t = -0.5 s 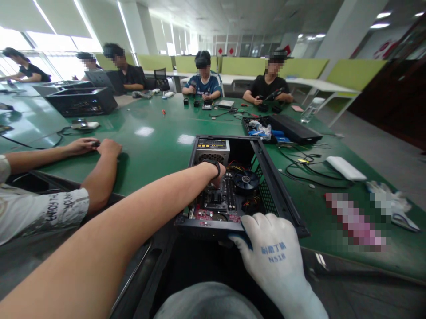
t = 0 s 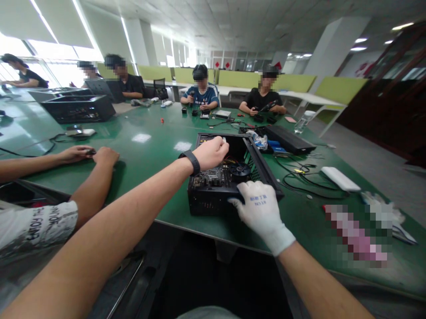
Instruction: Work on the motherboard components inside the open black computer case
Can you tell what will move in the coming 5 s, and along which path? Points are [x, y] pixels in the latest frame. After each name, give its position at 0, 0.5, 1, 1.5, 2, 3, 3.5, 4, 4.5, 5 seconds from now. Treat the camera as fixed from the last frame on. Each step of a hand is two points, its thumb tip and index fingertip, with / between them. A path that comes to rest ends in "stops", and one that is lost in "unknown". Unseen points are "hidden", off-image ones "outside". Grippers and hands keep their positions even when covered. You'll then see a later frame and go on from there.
open black computer case: [231, 173] [224, 137] [226, 142] [234, 173] [245, 198] stops
left hand: [227, 146]/[224, 153] [202, 167]/[202, 171] [200, 167]/[200, 161] [220, 166]/[218, 158] [220, 199]/[223, 191] [213, 201]/[217, 190] stops
right hand: [232, 198]/[241, 193] [226, 145]/[230, 139] [224, 150]/[230, 145] [232, 199]/[240, 193] [247, 252]/[252, 244] [247, 257]/[253, 249] stops

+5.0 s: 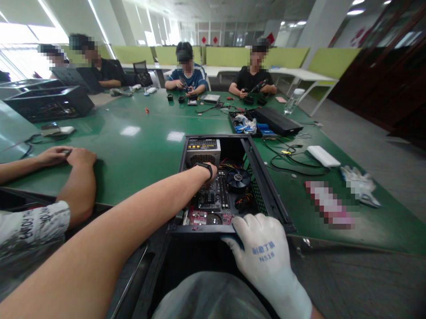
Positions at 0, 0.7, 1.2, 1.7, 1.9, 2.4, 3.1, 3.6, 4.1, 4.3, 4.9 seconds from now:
open black computer case: [228, 183] [228, 183] [229, 183] [228, 181] [224, 171] [217, 131] [215, 128] [220, 155] [231, 178] stops
left hand: [204, 190]/[209, 179] [203, 190]/[208, 180] [203, 190]/[206, 183] [223, 177]/[219, 173] [224, 154]/[220, 154] [207, 135]/[209, 138] [190, 144]/[190, 138] [210, 156]/[209, 148] [207, 184]/[211, 175] stops
right hand: [230, 236]/[236, 229] [230, 236]/[238, 231] [231, 235]/[237, 230] [231, 230]/[236, 225] [227, 204]/[234, 199] [215, 142]/[220, 135] [215, 139]/[218, 132] [223, 180]/[228, 174] [235, 228]/[237, 219] stops

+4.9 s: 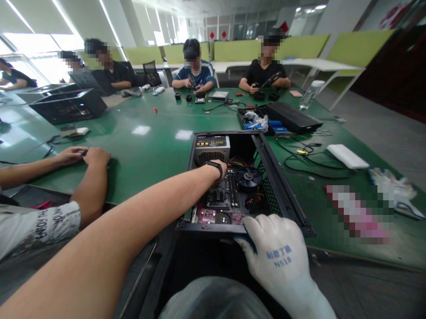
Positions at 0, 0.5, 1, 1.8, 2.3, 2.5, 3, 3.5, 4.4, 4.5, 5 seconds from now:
open black computer case: [240, 182] [239, 181] [239, 182] [239, 181] [239, 181] [234, 175] [220, 131] [219, 120] [225, 154] [227, 159] [235, 179]
left hand: [214, 187]/[219, 175] [214, 188]/[218, 174] [222, 186]/[219, 177] [227, 185]/[224, 177] unknown
right hand: [244, 235]/[247, 228] [244, 236]/[247, 228] [242, 235]/[247, 226] [243, 235]/[247, 225] [239, 234]/[248, 230] [233, 216]/[242, 211] [217, 144]/[224, 136] [219, 129]/[223, 122] [223, 177]/[233, 171] [225, 188]/[236, 182] [235, 229]/[245, 225]

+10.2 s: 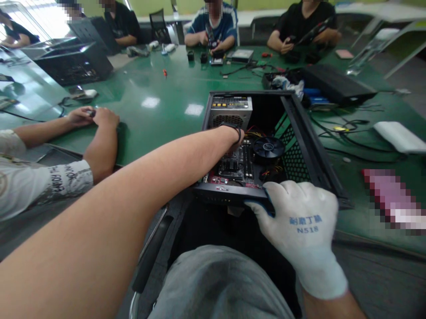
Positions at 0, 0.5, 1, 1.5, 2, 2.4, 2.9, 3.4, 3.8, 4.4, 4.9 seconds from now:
open black computer case: [260, 149] [260, 146] [256, 135] [257, 131] [255, 130] [255, 130] [255, 130] [256, 133] [254, 133] [255, 136] [252, 133]
left hand: [242, 153]/[235, 145] [231, 156]/[232, 146] [226, 148]/[230, 140] [225, 146]/[230, 138] [229, 147]/[232, 137] [228, 145]/[229, 137] [229, 145]/[229, 138] [228, 146]/[228, 139] [233, 145]/[234, 138] [236, 143]/[238, 137] [233, 144]/[233, 135]
right hand: [253, 200]/[268, 193] [253, 194]/[265, 188] [250, 179]/[260, 174] [249, 175]/[260, 173] [248, 176]/[260, 173] [248, 178]/[260, 174] [250, 178]/[260, 175] [248, 176]/[259, 171] [250, 177]/[261, 171] [255, 180]/[261, 175] [248, 178]/[262, 172]

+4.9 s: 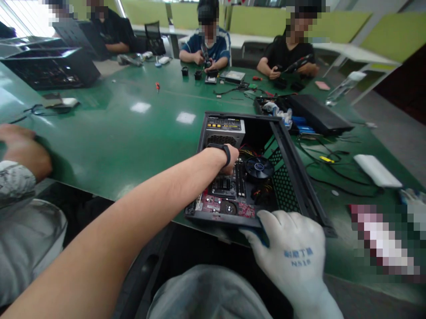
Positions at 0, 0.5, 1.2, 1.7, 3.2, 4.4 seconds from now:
open black computer case: [250, 173] [251, 173] [255, 172] [246, 139] [243, 112] [252, 152]
left hand: [229, 175]/[228, 164] [232, 173]/[233, 161] [234, 171]/[237, 163] unknown
right hand: [247, 226]/[261, 220] [249, 227]/[261, 219] [255, 224]/[261, 217] [241, 175]/[256, 169] [241, 137]/[252, 133] [247, 195]/[259, 194]

